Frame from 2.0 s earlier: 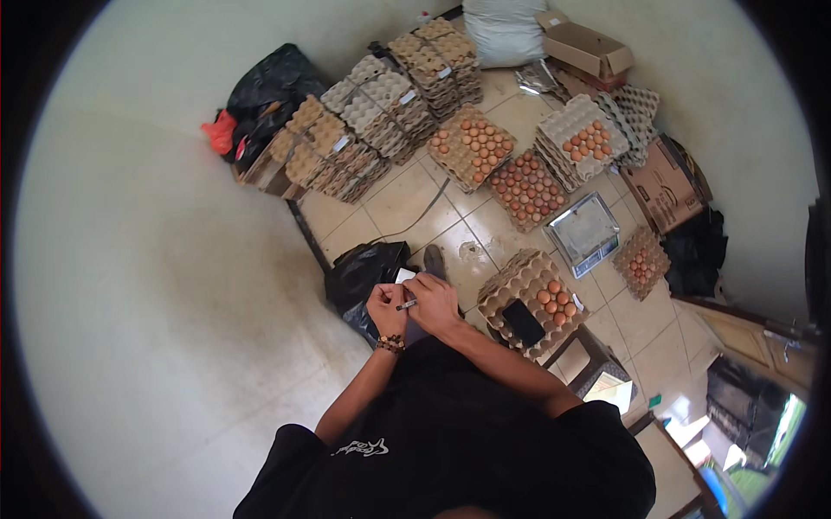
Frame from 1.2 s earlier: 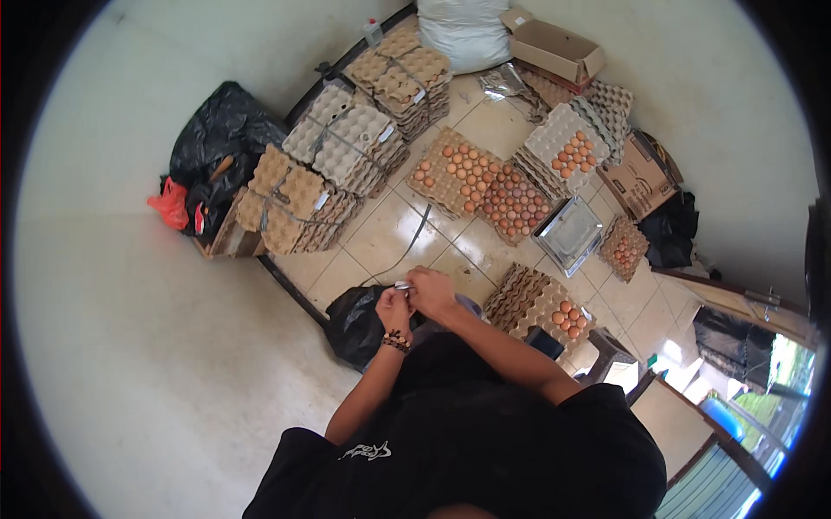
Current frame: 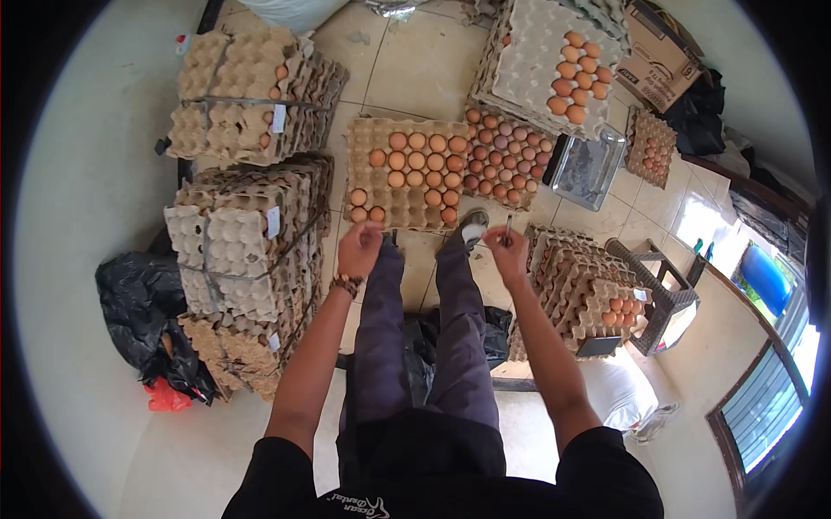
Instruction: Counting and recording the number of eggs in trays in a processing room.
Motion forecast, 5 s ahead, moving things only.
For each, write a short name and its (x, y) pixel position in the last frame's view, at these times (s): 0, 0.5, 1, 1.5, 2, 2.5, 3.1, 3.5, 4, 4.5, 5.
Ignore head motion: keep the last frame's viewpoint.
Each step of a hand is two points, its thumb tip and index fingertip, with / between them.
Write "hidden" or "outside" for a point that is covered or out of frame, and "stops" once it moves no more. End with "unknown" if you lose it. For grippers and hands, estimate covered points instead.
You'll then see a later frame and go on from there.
pen with black grip: (508, 231) (479, 132) (469, 128) (474, 127) (491, 139) (467, 118) (464, 116) (464, 116) (444, 136) (446, 138) (462, 125)
small white sticker label: (475, 232) (446, 148) (465, 162) (467, 157) (461, 158) (439, 130) stops
left hand: (378, 230)/(379, 227) (414, 146)/(417, 142) (444, 148)/(461, 141) (458, 154)/(465, 147) (438, 167)/(447, 163) (422, 133)/(425, 128) (423, 132)/(426, 129) (420, 132)/(425, 130) (429, 149)/(432, 131) (427, 150)/(428, 128) (425, 127)/(423, 130)
right hand: (486, 235)/(488, 236) (460, 149)/(461, 148) (464, 152)/(461, 152) (468, 154)/(468, 155) (468, 153)/(474, 160) (452, 134)/(460, 140) (454, 132)/(465, 136) (456, 130)/(469, 133) (452, 147)/(452, 136) (451, 147)/(451, 133) (453, 133)/(458, 138)

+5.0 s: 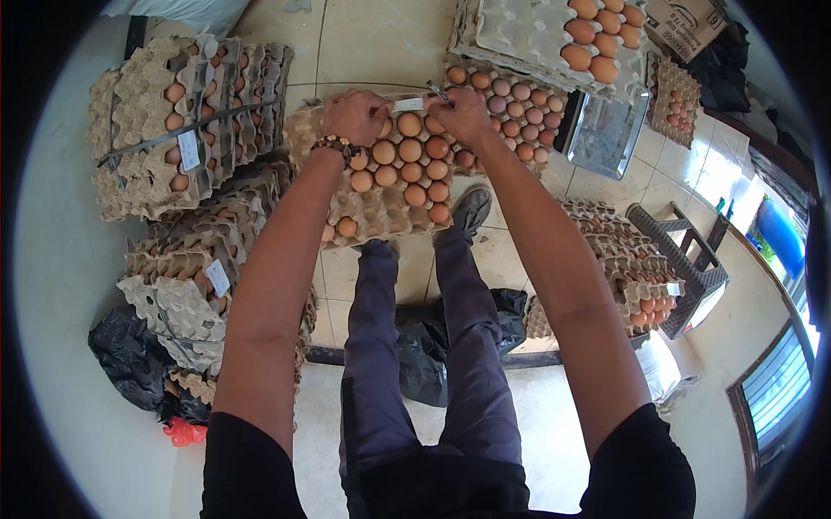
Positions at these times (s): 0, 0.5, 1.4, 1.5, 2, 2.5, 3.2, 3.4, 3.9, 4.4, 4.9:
pen with black grip: (440, 93) (416, 109) (460, 170) (463, 171) (463, 192) (571, 209) (561, 166) (558, 165) (561, 162) (558, 231) (488, 231)
small white sticker label: (408, 105) (405, 107) (400, 105) (400, 105) (409, 108) (531, 126) (530, 96) (534, 94) (534, 94) (569, 163) (549, 184)
brown cardboard tray partly filled with eggs: (377, 171) (377, 171) (370, 168) (372, 168) (380, 173) (502, 182) (506, 139) (506, 133) (508, 134) (535, 169) (518, 149)
left hand: (388, 105)/(388, 109) (386, 126)/(388, 108) (296, 178)/(279, 172) (292, 191)/(297, 192) (286, 196)/(299, 193) (417, 195)/(420, 191) (439, 129)/(440, 136) (444, 117)/(443, 122) (461, 131)/(427, 132) (492, 141)/(469, 139) (515, 116)/(494, 82)
right hand: (429, 107)/(437, 110) (424, 124)/(426, 118) (459, 172)/(459, 170) (447, 182)/(443, 170) (451, 198)/(448, 178) (560, 213)/(557, 196) (548, 166)/(543, 153) (547, 165)/(543, 152) (551, 166)/(544, 153) (545, 226)/(549, 207) (497, 214)/(502, 201)

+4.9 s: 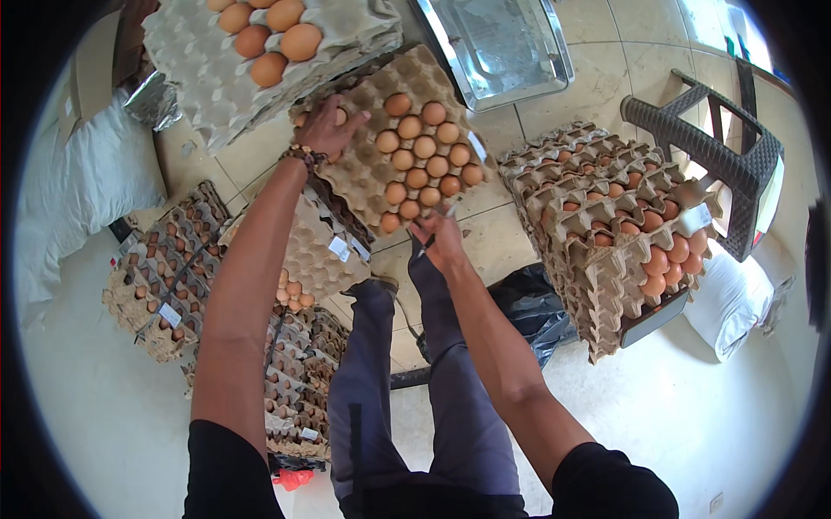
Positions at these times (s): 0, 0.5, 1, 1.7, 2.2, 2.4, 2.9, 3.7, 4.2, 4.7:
pen with black grip: (431, 239) (395, 231) (445, 226) (489, 396) (506, 446) (525, 452) (608, 427) (716, 366) (782, 264) hidden
small white sticker label: (476, 147) (448, 145) stops
brown cardboard tray partly filled with eggs: (396, 145) (380, 135) (387, 140) stops
left hand: (367, 117)/(335, 97) (346, 123)/(326, 85) (397, 253)/(380, 222) outside (547, 473)/(552, 448) (538, 419)/(535, 393) (591, 387)/(584, 365) (746, 275)/(741, 281) (753, 230)/(746, 232) (751, 262)/(744, 258)
right hand: (428, 219)/(436, 197) (390, 211)/(401, 196) (434, 236)/(428, 225) (482, 409)/(478, 391) (508, 440)/(495, 439) (534, 450)/(517, 441) (534, 414)/(522, 411) (724, 355)/(721, 351) (786, 264)/(781, 259) unknown

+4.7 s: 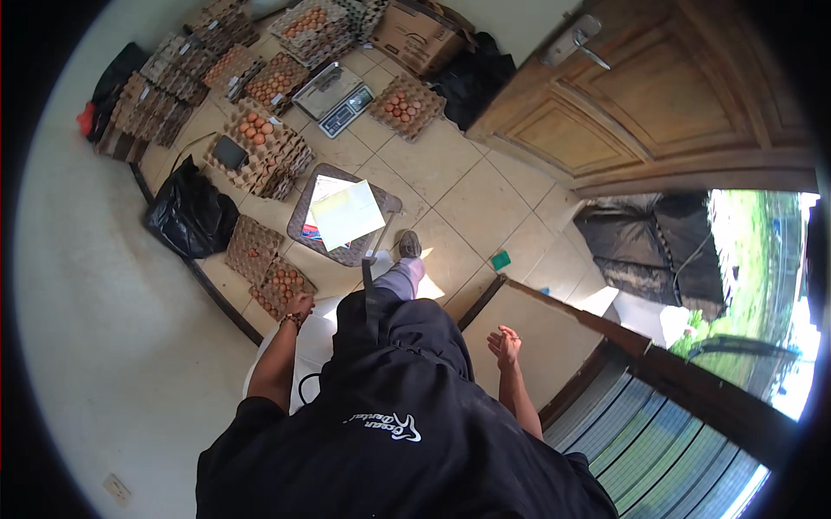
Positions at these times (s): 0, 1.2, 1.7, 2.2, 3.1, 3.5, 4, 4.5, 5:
pen with black grip: hidden hidden hidden hidden (398, 199) (380, 195) (352, 192) (345, 205) (341, 177)
left hand: (316, 295)/(317, 295) (437, 270)/(436, 280) (458, 274)/(456, 277) (424, 266)/(425, 274) (362, 229)/(337, 223) (370, 223)/(344, 229) (361, 232)/(345, 228) (359, 221)/(331, 222) (356, 226)/(328, 222)
right hand: (504, 328)/(499, 327) (537, 188)/(539, 192) (502, 175)/(507, 181) (520, 154)/(523, 161) (384, 211)/(387, 194) (368, 203)/(365, 184) (350, 206)/(335, 195) (341, 217)/(329, 212) (333, 193)/(331, 194)

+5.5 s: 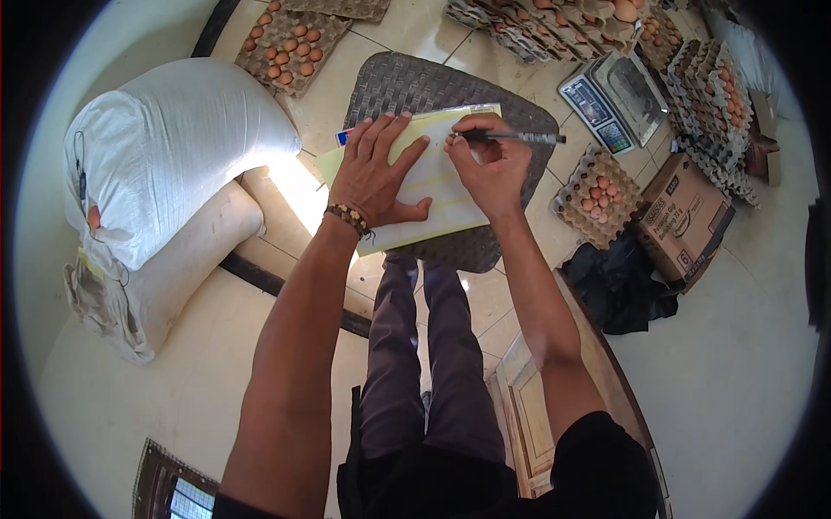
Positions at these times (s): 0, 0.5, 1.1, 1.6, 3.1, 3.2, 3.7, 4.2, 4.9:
pen with black grip: (509, 136) (479, 183) (489, 144) (487, 143) (492, 141) (492, 143) (497, 143) stops
right hand: (454, 135)/(459, 124) (435, 172)/(441, 159) (433, 140)/(443, 128) (429, 139)/(441, 129) (435, 135)/(447, 128) (435, 136)/(447, 128) (437, 135)/(451, 127) (443, 131)/(457, 124) (444, 132)/(456, 126)

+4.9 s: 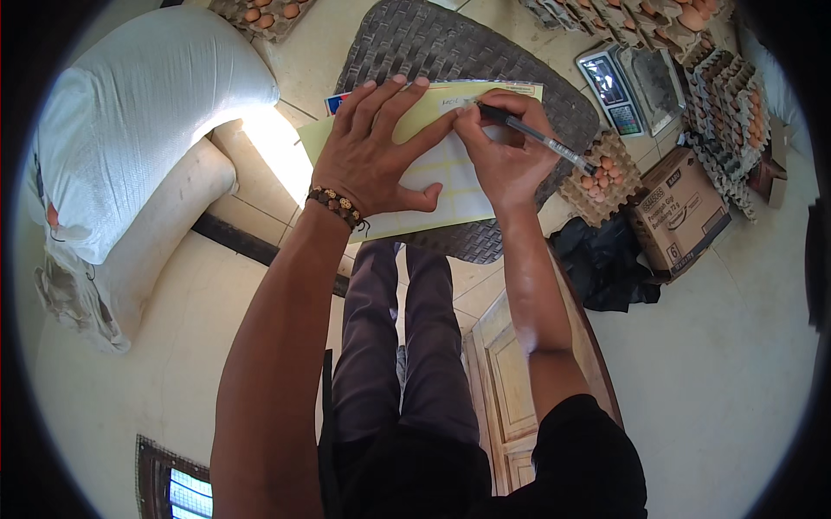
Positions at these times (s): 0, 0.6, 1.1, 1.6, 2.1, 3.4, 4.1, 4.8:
pen with black grip: (536, 135) (539, 139) (541, 141) (545, 144) (548, 142) (554, 133) (559, 142) (562, 143)
right hand: (467, 107)/(484, 102) (471, 108)/(487, 104) (472, 108)/(491, 102) (471, 109)/(495, 105) (476, 106)/(499, 104) (486, 105)/(504, 102) (495, 107)/(512, 105) (500, 107)/(516, 105)

